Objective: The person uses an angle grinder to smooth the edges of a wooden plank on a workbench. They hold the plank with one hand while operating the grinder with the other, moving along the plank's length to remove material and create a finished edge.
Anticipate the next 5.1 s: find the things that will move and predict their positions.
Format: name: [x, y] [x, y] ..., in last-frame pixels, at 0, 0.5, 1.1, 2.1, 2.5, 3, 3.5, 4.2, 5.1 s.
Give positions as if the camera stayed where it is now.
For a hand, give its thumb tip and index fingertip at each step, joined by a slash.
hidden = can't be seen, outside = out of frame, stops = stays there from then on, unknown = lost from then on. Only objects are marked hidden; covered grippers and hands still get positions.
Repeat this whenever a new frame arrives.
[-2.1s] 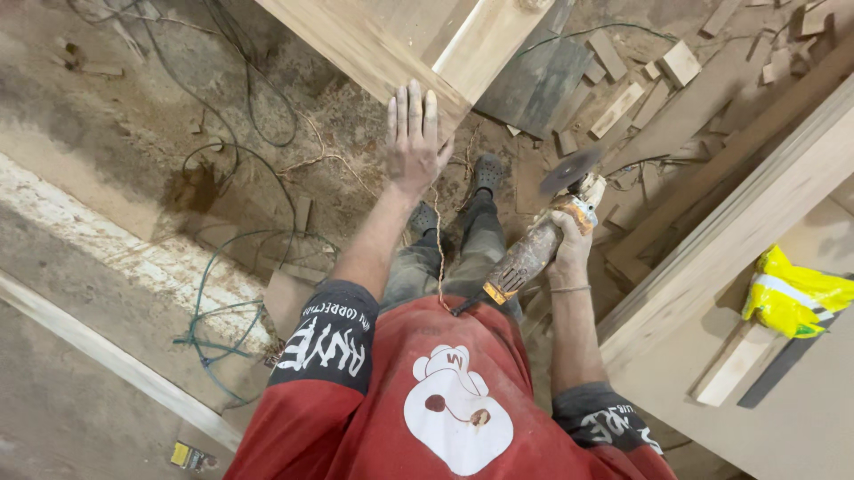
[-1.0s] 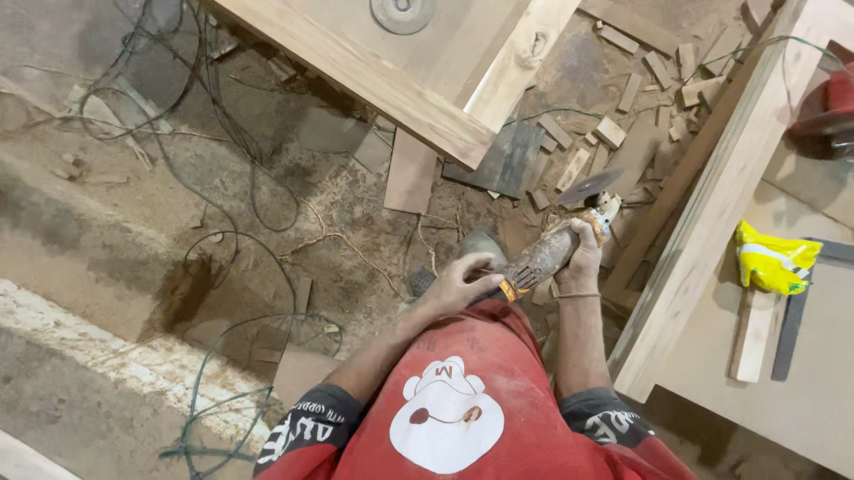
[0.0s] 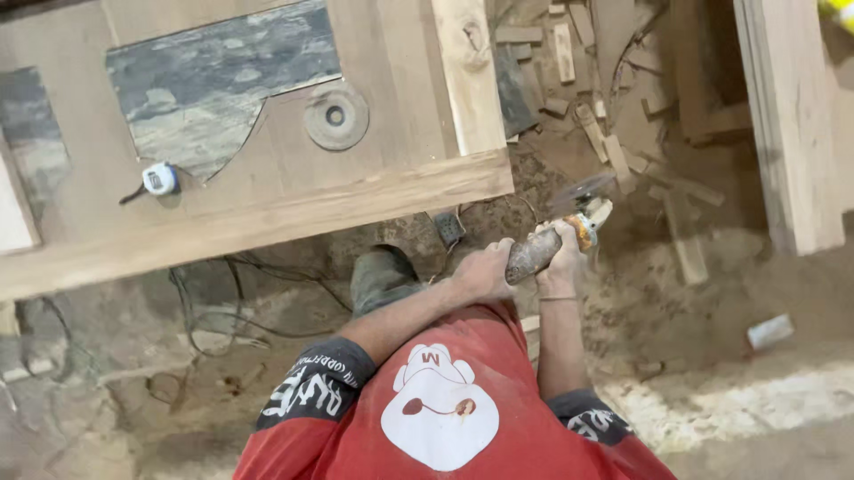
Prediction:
angle grinder with orange trim: [552, 240] [436, 256] [447, 245] [440, 249] [445, 247] [360, 263] [288, 289] [459, 243] [245, 283]
left hand: [516, 290]/[508, 248] [395, 288]/[407, 242] [411, 274]/[421, 228] [402, 279]/[415, 235] [403, 280]/[417, 236] [328, 296]/[335, 250] [258, 331]/[263, 286] [431, 279]/[432, 232] [212, 321]/[218, 277]
right hand: [559, 224]/[558, 223] [447, 239]/[451, 238] [461, 224]/[479, 229] [451, 229]/[472, 235] [455, 228]/[475, 233] [367, 244]/[391, 246] [292, 267]/[304, 265] [470, 223]/[478, 221] [247, 268]/[263, 265]

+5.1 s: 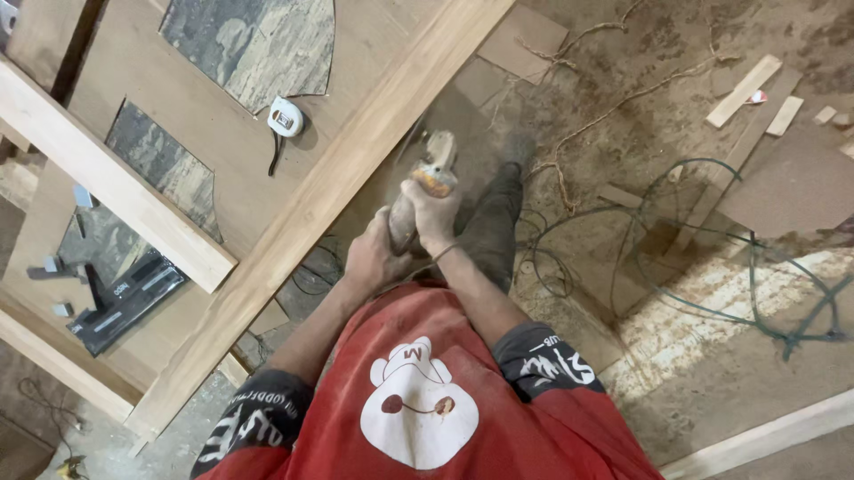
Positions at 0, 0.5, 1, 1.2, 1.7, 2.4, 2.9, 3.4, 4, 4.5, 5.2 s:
angle grinder with orange trim: [415, 200] [488, 161] [496, 114] [455, 161] [363, 257] [468, 145] [381, 236] [329, 304] [408, 220] [340, 284] [324, 322]
left hand: [411, 252]/[387, 209] [477, 215]/[457, 169] [478, 174]/[462, 120] [448, 213]/[425, 165] [363, 309]/[342, 264] [453, 203]/[434, 158] [370, 288]/[355, 241] [326, 354]/[306, 313] [396, 273]/[376, 227] [332, 330]/[316, 288] [312, 369]/[299, 330]
right hand: [407, 183]/[417, 174] [484, 139]/[504, 129] [494, 86]/[507, 78] [449, 138]/[473, 127] [359, 238]/[367, 232] [466, 116]/[480, 110] [377, 216]/[386, 210] [324, 284]/[334, 275] [408, 196]/[415, 192] [336, 265]/[348, 256] [322, 303]/[345, 293]

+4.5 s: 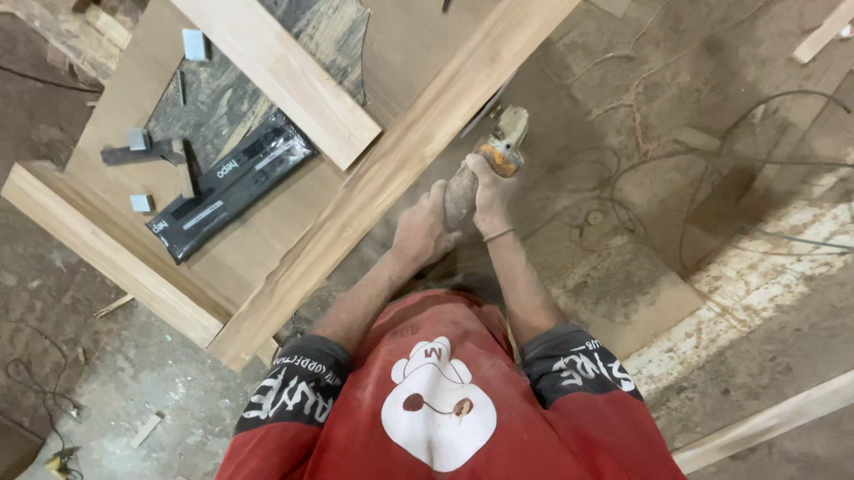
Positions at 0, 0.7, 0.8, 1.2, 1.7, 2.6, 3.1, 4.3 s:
angle grinder with orange trim: [474, 179] [437, 235] [460, 213] [488, 165] [399, 253] [438, 220] [364, 292] [374, 269]
left hand: [460, 234]/[445, 182] [425, 286]/[409, 243] [446, 262]/[431, 217] [471, 222]/[454, 173] [387, 302]/[370, 256] [421, 271]/[404, 226] [353, 339]/[336, 292] [358, 318]/[341, 272]
right hand: [472, 154]/[483, 147] [434, 214]/[457, 205] [460, 191]/[469, 184] [490, 140]/[506, 132] [395, 232]/[412, 221] [436, 198]/[445, 193] [361, 274]/[386, 262] [373, 248]/[399, 236]

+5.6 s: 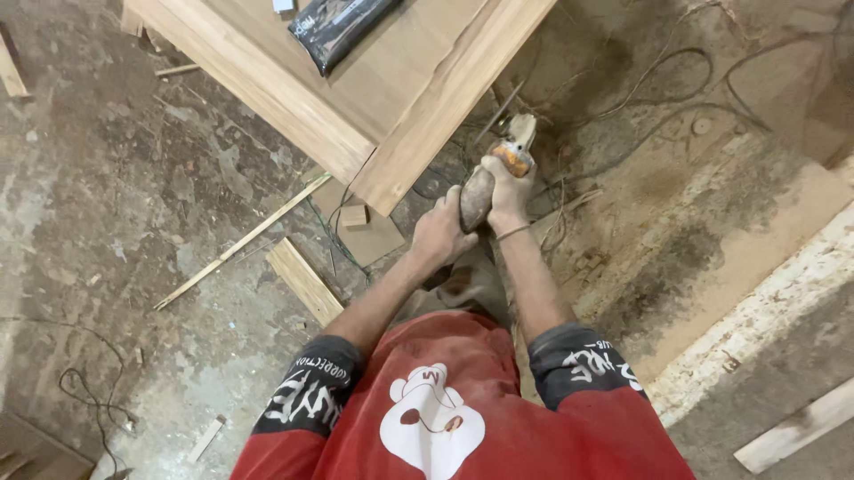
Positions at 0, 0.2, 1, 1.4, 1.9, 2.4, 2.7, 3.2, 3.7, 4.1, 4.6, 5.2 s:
angle grinder with orange trim: [488, 183] [512, 170] [588, 254] [598, 257] [573, 300] [565, 289] [570, 287] [567, 287] [546, 298] [506, 270] [464, 218] [483, 175]
left hand: [473, 237]/[455, 186] [496, 222]/[477, 170] [394, 204]/[385, 167] [398, 207]/[370, 171] [306, 213]/[373, 205] [349, 255]/[336, 244] [346, 303]/[327, 302] [358, 264]/[347, 255] [377, 251]/[371, 233] [413, 307]/[415, 273] [449, 275]/[436, 221] [469, 230]/[449, 179]
right hand: [486, 157]/[504, 148] [513, 144]/[518, 143] [614, 234]/[602, 229] [625, 240]/[611, 234] [602, 284]/[592, 274] [593, 271]/[580, 264] [596, 268]/[582, 260] [596, 266]/[586, 256] [573, 279]/[561, 270] [529, 244]/[523, 241] [463, 193]/[468, 190] [484, 150]/[487, 145]

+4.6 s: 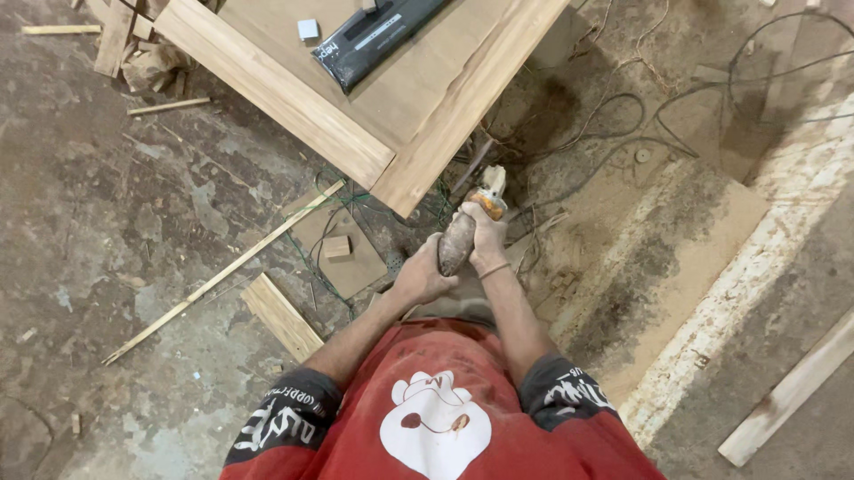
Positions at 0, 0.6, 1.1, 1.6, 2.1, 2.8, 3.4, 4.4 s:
angle grinder with orange trim: [467, 228] [481, 189] [423, 269] [414, 303] [409, 301] [422, 276] [436, 279] [418, 313]
left hand: [457, 280]/[441, 233] [473, 238]/[450, 194] [412, 319]/[395, 271] [403, 358]/[384, 303] [395, 353]/[378, 297] [409, 329]/[392, 276] [387, 317]/[385, 269] [376, 187]/[396, 136]
right hand: [465, 204]/[468, 203] [480, 167]/[482, 164] [419, 247]/[426, 243] [415, 282]/[418, 278] [411, 278]/[414, 273] [418, 253]/[422, 250] [445, 252]/[443, 251] [425, 290]/[430, 285]

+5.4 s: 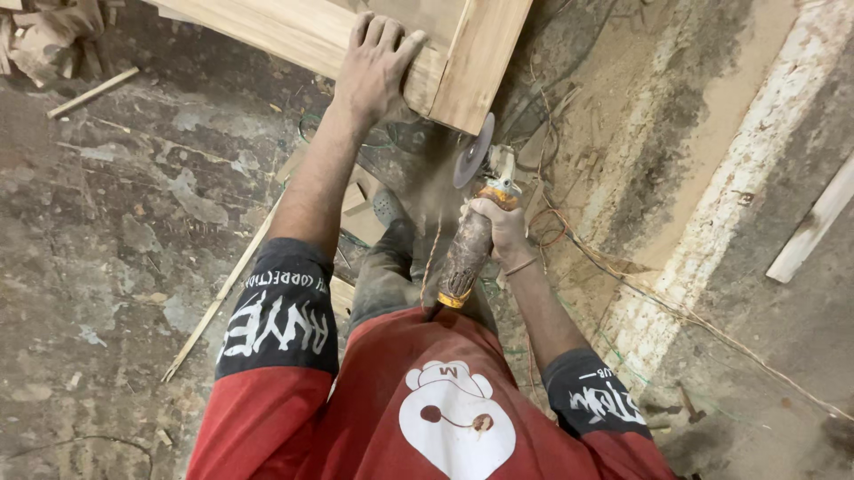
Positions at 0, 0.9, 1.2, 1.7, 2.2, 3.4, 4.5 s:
angle grinder with orange trim: [476, 233] [496, 196] [489, 217] [479, 234] [481, 243] [490, 200] [519, 118]
left hand: [415, 108]/[421, 34] [413, 104]/[419, 36] [411, 111]/[417, 38] [412, 109]/[422, 33] [412, 109]/[419, 30] [407, 102]/[417, 36] [410, 119]/[411, 49]
right hand: [475, 203]/[475, 198] [494, 164]/[494, 160] [487, 186]/[484, 183] [476, 204]/[477, 201] [480, 213]/[481, 210] [489, 171]/[490, 166] [517, 81]/[516, 82]

